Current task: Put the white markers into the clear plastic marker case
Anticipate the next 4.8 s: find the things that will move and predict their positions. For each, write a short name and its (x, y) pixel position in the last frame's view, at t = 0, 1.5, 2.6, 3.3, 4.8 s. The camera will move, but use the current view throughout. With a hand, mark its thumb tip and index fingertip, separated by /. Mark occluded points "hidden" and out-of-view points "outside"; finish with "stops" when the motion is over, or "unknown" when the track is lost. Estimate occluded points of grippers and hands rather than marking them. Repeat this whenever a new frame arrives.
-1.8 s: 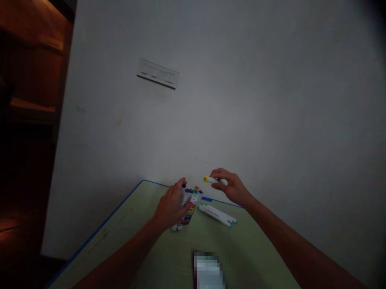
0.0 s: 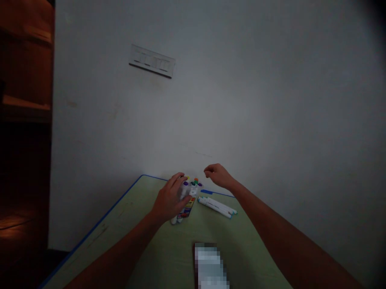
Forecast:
right hand: (206, 174)/(202, 176) (215, 210)/(212, 211) (217, 208)/(221, 214) (216, 208)/(221, 213) (223, 212)/(216, 208)

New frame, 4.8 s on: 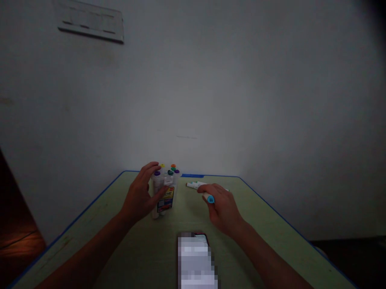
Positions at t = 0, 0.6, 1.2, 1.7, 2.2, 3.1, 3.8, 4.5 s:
white marker with light blue cap: (207, 197) (206, 205) (205, 203) (207, 205) (206, 205) (199, 208) stops
right hand: (207, 198)/(198, 195) (206, 203)/(195, 201) (196, 202)/(201, 204) (195, 201)/(203, 207) (195, 202)/(202, 208) (206, 212)/(191, 208) stops

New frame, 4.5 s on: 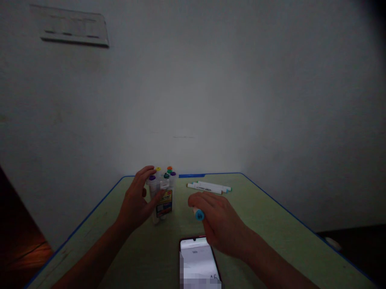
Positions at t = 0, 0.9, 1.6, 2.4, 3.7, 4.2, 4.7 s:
white marker with light blue cap: (198, 213) (198, 213) (198, 212) (198, 209) (201, 206) stops
right hand: (206, 217)/(189, 212) (206, 217)/(189, 212) (206, 217)/(189, 213) (208, 214)/(198, 213) (207, 209)/(197, 207) (189, 210)/(196, 206) (188, 211)/(197, 208)

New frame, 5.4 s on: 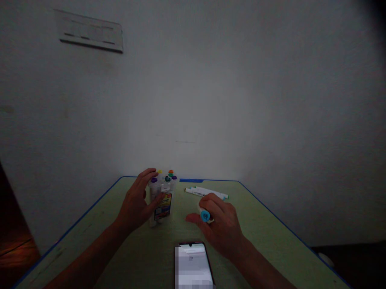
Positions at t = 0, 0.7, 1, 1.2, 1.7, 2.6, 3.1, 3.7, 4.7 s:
white marker with light blue cap: (204, 214) (205, 215) (207, 214) (210, 212) (212, 211) (205, 210) (214, 193) (165, 163) (164, 174)
right hand: (189, 213)/(198, 215) (195, 207)/(205, 221) (197, 206)/(201, 217) (199, 207)/(202, 216) (202, 209)/(198, 208) (199, 208)/(199, 209) (210, 193)/(209, 193) (158, 155)/(159, 157) (201, 198)/(199, 196)

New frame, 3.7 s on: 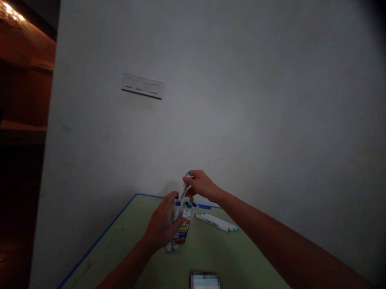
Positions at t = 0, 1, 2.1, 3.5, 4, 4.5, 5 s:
white marker with light blue cap: (186, 187) (185, 197) stops
white marker with olive-brown cap: (212, 223) (208, 218) (219, 221) (222, 225) (222, 226) (219, 226) (218, 226)
left hand: (180, 215)/(178, 194) (182, 214)/(180, 196) (185, 215)/(182, 195) (183, 216)/(187, 196) (189, 211)/(186, 195) (186, 218)/(186, 197) (187, 218)/(184, 196)
right hand: (183, 179)/(184, 182) (212, 225)/(209, 223) (219, 218)/(217, 218) (216, 227)/(213, 222) stops

